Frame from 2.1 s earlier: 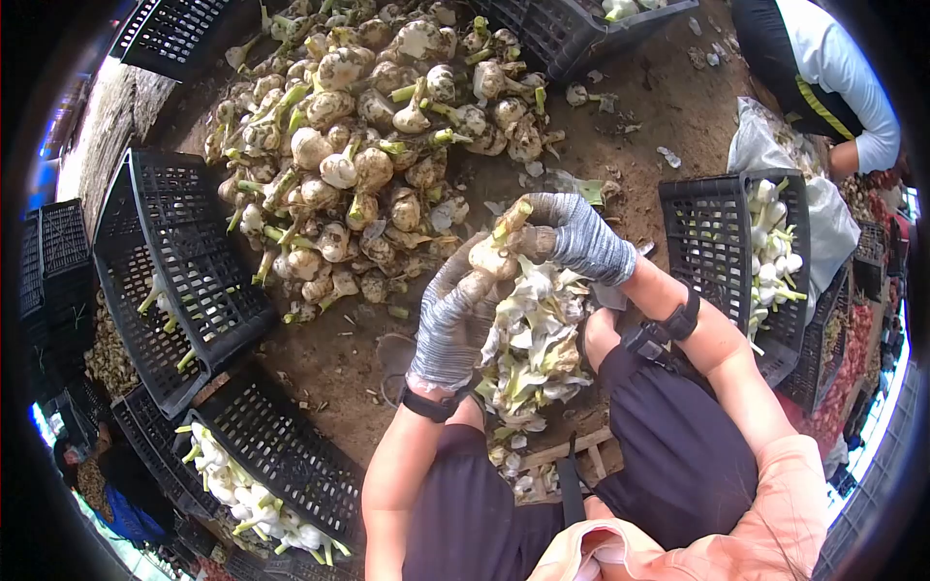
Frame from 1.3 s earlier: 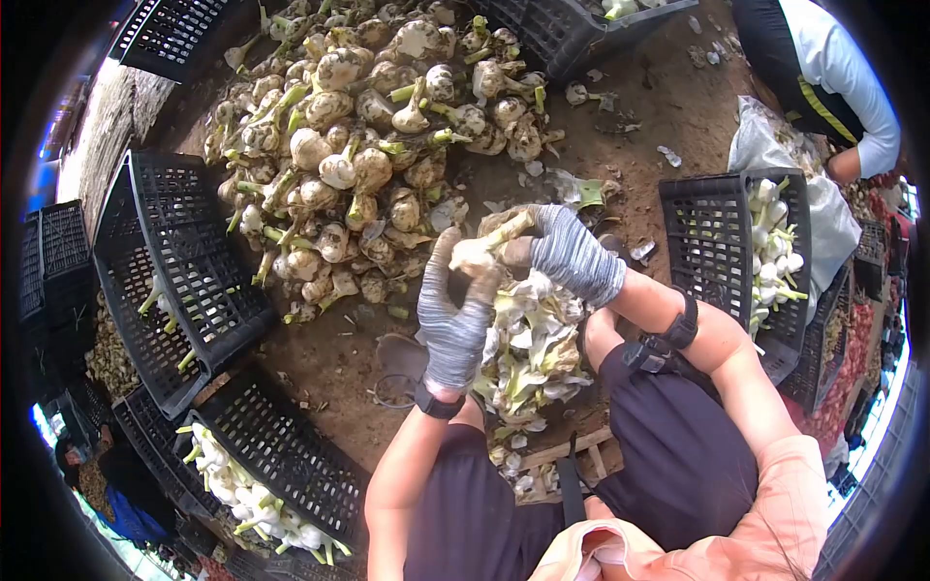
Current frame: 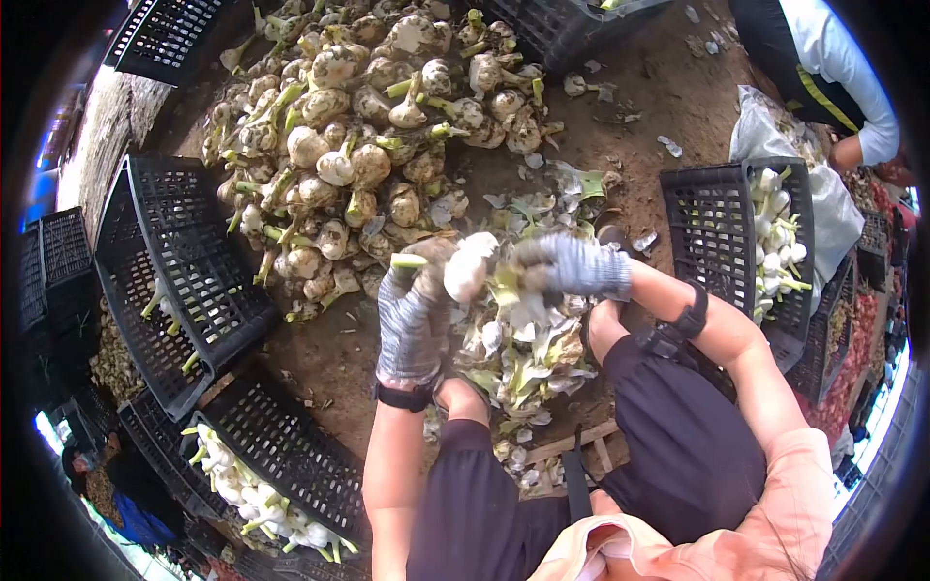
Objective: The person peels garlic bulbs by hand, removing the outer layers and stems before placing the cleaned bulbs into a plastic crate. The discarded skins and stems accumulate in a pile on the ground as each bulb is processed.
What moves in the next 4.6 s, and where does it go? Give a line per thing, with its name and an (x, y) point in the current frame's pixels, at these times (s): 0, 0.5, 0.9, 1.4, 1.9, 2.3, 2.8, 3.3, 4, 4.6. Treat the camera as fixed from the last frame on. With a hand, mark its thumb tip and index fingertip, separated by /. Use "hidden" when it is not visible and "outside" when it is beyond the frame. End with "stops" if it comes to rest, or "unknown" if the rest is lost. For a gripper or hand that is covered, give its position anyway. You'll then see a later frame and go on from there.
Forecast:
small garlic bulb with green stem: (466, 270) (475, 267) (478, 254) (498, 261) (498, 264) (498, 264) (563, 262) (723, 182) hidden hidden
large garlic bulb with thick stem: (404, 206) (404, 206) (404, 206) (404, 206) (404, 206) (404, 206) (404, 206) (406, 202) (436, 248) (482, 255)
left hand: (438, 263)/(440, 249) (450, 270)/(465, 246) (450, 255)/(462, 242) (476, 254)/(478, 253) (481, 258)/(481, 258) (482, 255)/(477, 255) (551, 278)/(538, 251) (444, 240)/(413, 203) (454, 278)/(414, 228) (511, 287)/(452, 240)
right hand: (524, 282)/(513, 279) (513, 265)/(495, 241) (598, 190)/(561, 180) (500, 257)/(509, 235) (505, 257)/(505, 229) (508, 246)/(508, 223) (585, 268)/(555, 228) (725, 214)/(722, 189) (508, 232)/(493, 249) (503, 239)/(494, 231)

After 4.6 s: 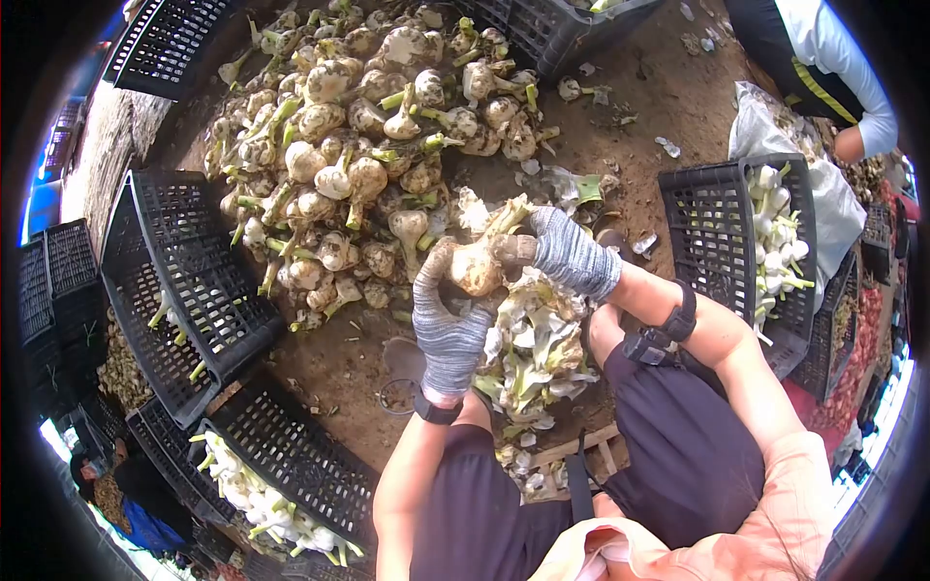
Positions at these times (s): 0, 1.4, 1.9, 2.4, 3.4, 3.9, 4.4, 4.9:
large garlic bulb with thick stem: (475, 266) (470, 273) (473, 252) (496, 288) (462, 250) (459, 252) (472, 265) (484, 273)
left hand: (506, 295)/(446, 251) (437, 256)/(469, 253) (476, 267)/(451, 234) (473, 289)/(469, 266) (425, 258)/(449, 237) (428, 255)/(435, 260) (450, 255)/(440, 271) (470, 266)/(459, 281)
right hand: (494, 249)/(487, 241) (508, 283)/(493, 270) (518, 261)/(500, 233) (528, 253)/(509, 238) (495, 273)/(491, 253) (538, 235)/(540, 222) (491, 258)/(494, 237) (497, 254)/(494, 239)

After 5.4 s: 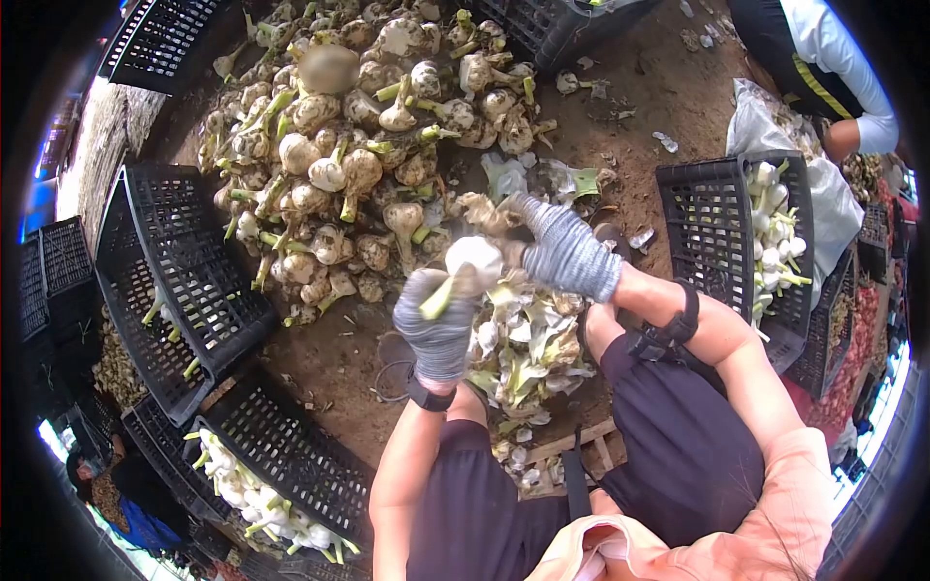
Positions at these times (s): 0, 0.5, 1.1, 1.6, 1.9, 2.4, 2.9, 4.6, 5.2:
large garlic bulb with thick stem: (474, 263) (459, 260) (454, 273) (324, 282) (135, 336) hidden hidden hidden hidden
garlic bulb with long stem: (328, 244) (328, 244) (328, 244) (328, 244) (328, 244) (325, 253) (357, 278) (451, 251) (450, 247)
left hand: (465, 270)/(451, 285) (467, 275)/(451, 283) (413, 258)/(428, 263) (286, 298)/(315, 279) (206, 342)/(201, 309) (342, 268)/(303, 234) (326, 286)/(355, 254) (462, 261)/(427, 227) (393, 247)/(436, 233)
right hand: (509, 245)/(505, 209) (489, 262)/(495, 216) (516, 236)/(509, 217) (457, 296)/(447, 273) (487, 301)/(481, 281) (509, 278)/(489, 266) (525, 288)/(507, 248) (494, 255)/(482, 245) (486, 242)/(482, 238)

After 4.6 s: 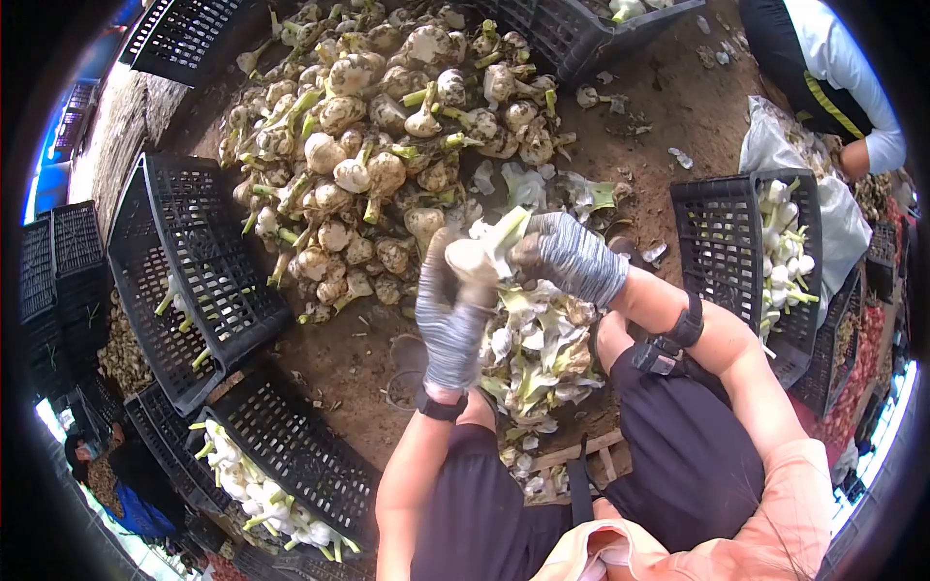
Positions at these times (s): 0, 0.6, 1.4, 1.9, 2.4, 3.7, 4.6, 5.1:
round garlic bulb with green stem: (394, 254) (394, 254) (394, 254) (390, 274) (393, 309) (468, 290) (459, 281) (486, 306)
left hand: (485, 266)/(451, 232) (417, 250)/(458, 239) (387, 296)/(370, 270) (418, 286)/(386, 255) (420, 317)/(415, 289) (439, 282)/(476, 270) (431, 258)/(452, 252) (473, 300)/(469, 283)
right hand: (515, 263)/(504, 253) (508, 250)/(503, 246) (494, 263)/(485, 269) (477, 289)/(473, 290) (463, 293)/(451, 276) (509, 270)/(493, 252) (505, 282)/(494, 256) (519, 254)/(508, 261)

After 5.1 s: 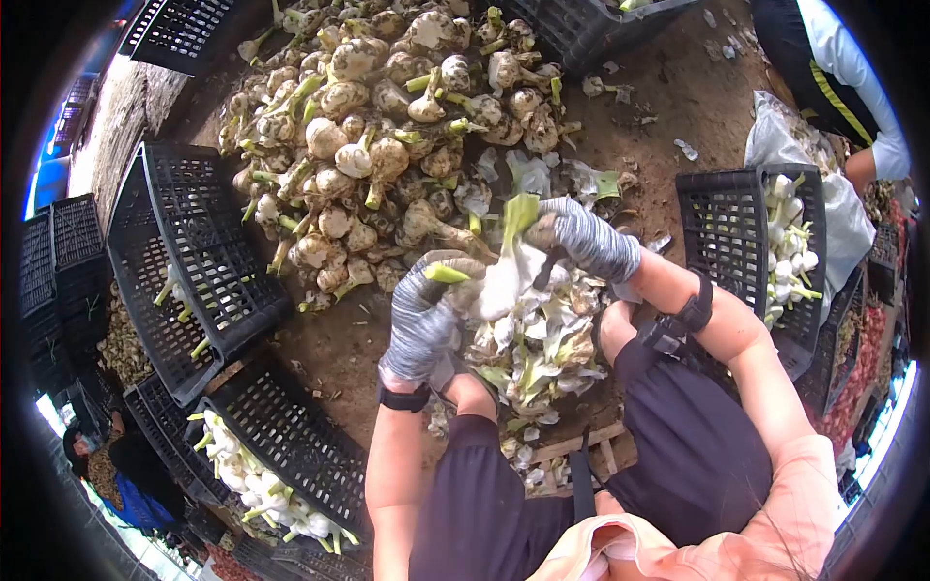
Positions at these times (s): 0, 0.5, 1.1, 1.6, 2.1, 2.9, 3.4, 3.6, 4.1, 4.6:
round garlic bulb with green stem: (494, 288) (448, 253) (451, 267) (153, 347) hidden hidden hidden hidden hidden hidden
garlic bulb with long green stem: hidden hidden hidden hidden (312, 249) (455, 272) (461, 269) (450, 263) (460, 251) (477, 294)
left hand: (476, 286)/(473, 269) (415, 254)/(432, 241) (420, 264)/(428, 252) (178, 377)/(180, 333) (333, 252)/(293, 236) (490, 294)/(430, 248) (499, 294)/(441, 243) (438, 275)/(436, 240) (450, 268)/(433, 244) (451, 296)/(445, 279)
right hand: (525, 240)/(513, 247) (618, 272)/(584, 259) (492, 237)/(501, 216) (527, 275)/(510, 259) (510, 289)/(498, 269) (467, 251)/(457, 243) (485, 254)/(473, 244) (497, 261)/(481, 247) (503, 272)/(481, 229) (520, 244)/(509, 241)

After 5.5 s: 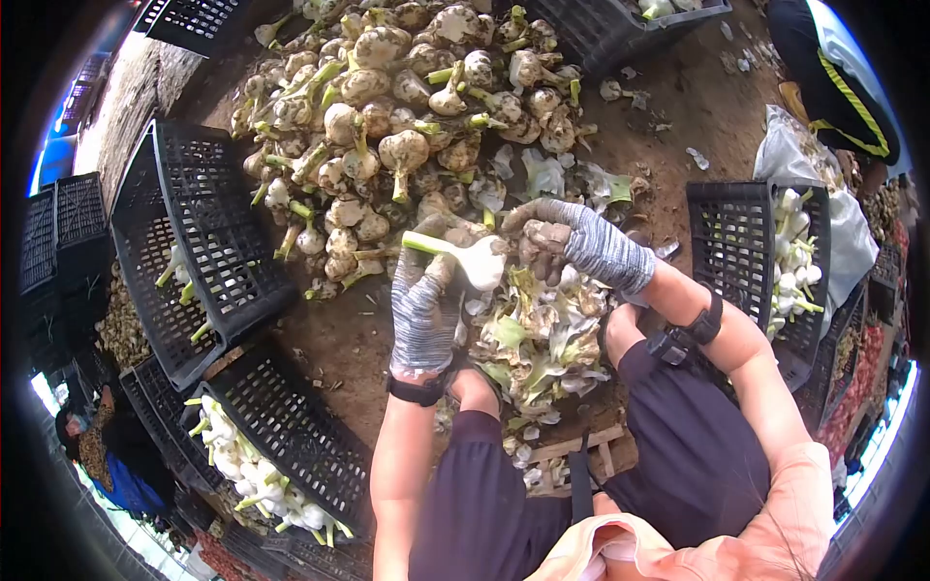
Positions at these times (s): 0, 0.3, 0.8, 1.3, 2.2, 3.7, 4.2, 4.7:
garlic bulb with long green stem: (481, 263) (500, 268) (503, 261) (495, 265) (499, 258) (508, 278) (479, 266) (467, 254)
left hand: (450, 262)/(439, 223) (467, 262)/(455, 222) (478, 263)/(468, 228) (485, 275)/(476, 242) (520, 282)/(487, 233) (484, 287)/(477, 271) (442, 259)/(466, 239) (436, 257)/(449, 245)
right hand: (528, 232)/(509, 230) (521, 252)/(512, 243) (529, 246)/(521, 240) (546, 233)/(540, 211) (519, 249)/(508, 237) (545, 216)/(538, 219) (526, 254)/(500, 228) (574, 236)/(557, 229)

